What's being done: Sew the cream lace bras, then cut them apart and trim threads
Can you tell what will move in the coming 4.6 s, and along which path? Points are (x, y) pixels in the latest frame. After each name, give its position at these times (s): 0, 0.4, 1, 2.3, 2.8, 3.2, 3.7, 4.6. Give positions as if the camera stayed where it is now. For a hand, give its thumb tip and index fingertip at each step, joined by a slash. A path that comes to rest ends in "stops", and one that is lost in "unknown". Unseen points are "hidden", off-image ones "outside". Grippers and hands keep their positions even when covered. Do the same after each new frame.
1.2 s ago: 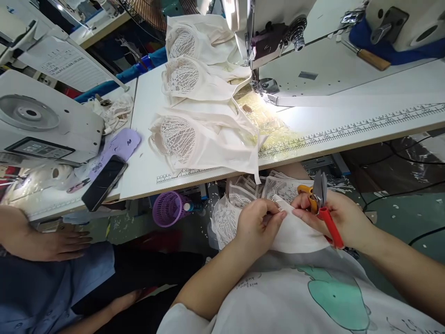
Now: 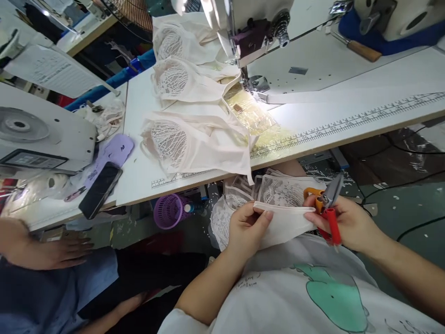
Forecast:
red and orange handled scissors: (327, 206) (334, 213) (323, 217) hidden (340, 241) (341, 215) (311, 214) (275, 231)
cream lace bra: (285, 225) (285, 229) (299, 238) (277, 236) (277, 238) (273, 233) (267, 238) (247, 251)
left hand: (275, 213)/(269, 221) (270, 214)/(264, 223) (300, 228)/(297, 228) (282, 219)/(276, 226) (281, 218)/(276, 226) (279, 213)/(274, 221) (276, 217)/(273, 223) (257, 228)/(256, 231)
right hand: (302, 215)/(306, 212) (304, 217)/(313, 225) (296, 227)/(306, 231) unknown

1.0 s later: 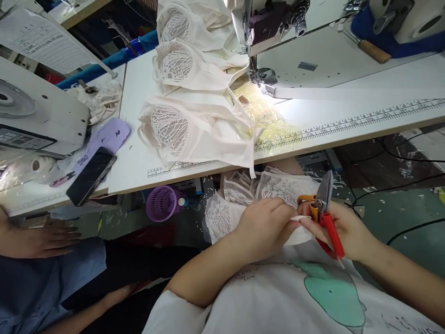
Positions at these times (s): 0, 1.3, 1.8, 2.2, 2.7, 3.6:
red and orange handled scissors: (323, 212) hidden (336, 235) (341, 210) (311, 209) (276, 223)
cream lace bra: (298, 232) (276, 229) (275, 231) (272, 226) (265, 230) (245, 243)
left hand: (300, 221)/(296, 221) (282, 212)/(276, 219) (281, 212)/(276, 219) (280, 207)/(274, 214) (276, 210)/(272, 216) (258, 219)/(255, 223)

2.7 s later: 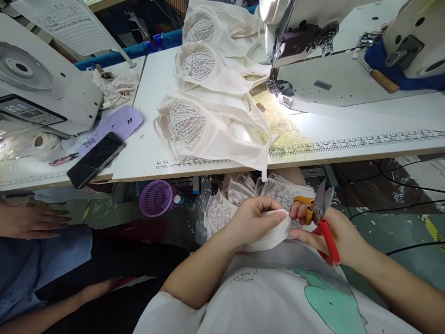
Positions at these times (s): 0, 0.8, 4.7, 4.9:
red and orange handled scissors: (320, 217) (287, 227) hidden (300, 208)
cream lace bra: (273, 234) (258, 237) (235, 203) (235, 203)
cream lace bra: (209, 128) (209, 128) (279, 238) (279, 238)
left hand: (287, 214)/(281, 220) (269, 221)/(264, 225) (268, 229)/(279, 233) (278, 232)/(288, 233)
right hand: (290, 232)/(301, 223) (260, 241)/(280, 226) unknown

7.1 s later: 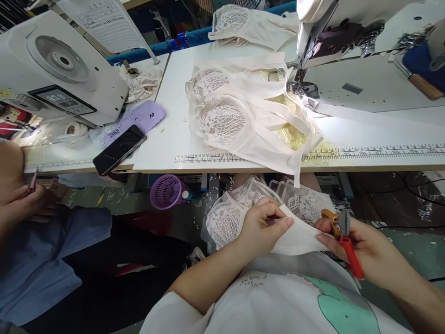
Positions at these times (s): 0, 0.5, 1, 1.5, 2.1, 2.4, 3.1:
red and orange handled scissors: (345, 239) (358, 240) (354, 239) (343, 220) (355, 265) (353, 263) (365, 238)
cream lace bra: (299, 237) (301, 238) (311, 247) (299, 241) (297, 237) (296, 237) (293, 234)
left hand: (295, 221)/(285, 227) (288, 214)/(281, 212) (323, 238)/(316, 242) (315, 226)/(306, 230) (302, 222)/(296, 229) (302, 222)/(296, 229) (302, 219)/(296, 225)
right hand: (317, 239)/(319, 236) (324, 237)/(326, 242) (322, 240)/(325, 240) (316, 225)/(318, 227) (336, 282)/(353, 278) (334, 276)/(360, 279) (320, 243)/(334, 243)

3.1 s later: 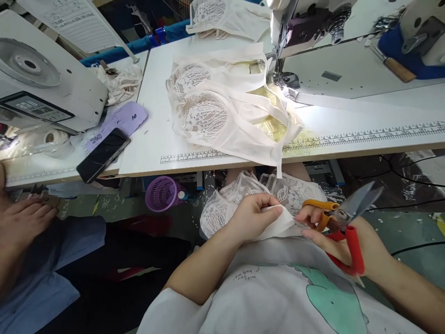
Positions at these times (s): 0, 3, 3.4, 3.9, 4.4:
red and orange handled scissors: (342, 223) (332, 221) (306, 205) (303, 203) (311, 212)
cream lace bra: (280, 225) (233, 198) stops
cream lace bra: (226, 125) (269, 233) (265, 237) (279, 226) (286, 231)
left hand: (285, 209)/(280, 216) (265, 211)/(268, 221) (262, 213)/(258, 226) (262, 211)/(261, 212) (280, 214)/(279, 218)
right hand: (302, 231)/(315, 230) (319, 237)/(330, 232) (292, 225)/(310, 212) (280, 214)/(289, 219) (296, 238)/(302, 229)

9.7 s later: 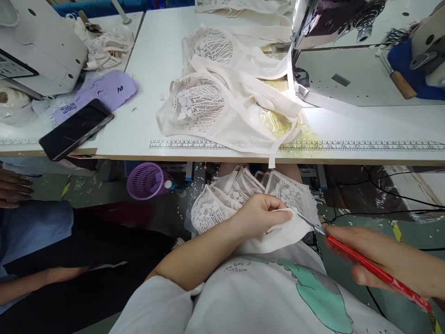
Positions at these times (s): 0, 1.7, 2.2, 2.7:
red and orange handled scissors: (344, 250) (399, 223) (391, 186) (385, 156)
cream lace bra: (280, 234) (289, 217) (218, 230) (261, 225)
cream lace bra: (217, 113) (217, 113) (217, 113) (227, 120)
left hand: (297, 215)/(282, 224) (271, 240)/(265, 194) (116, 249)/(81, 234) (201, 120)/(209, 121)
right hand: (333, 261)/(350, 257) (329, 218)/(337, 216) unknown

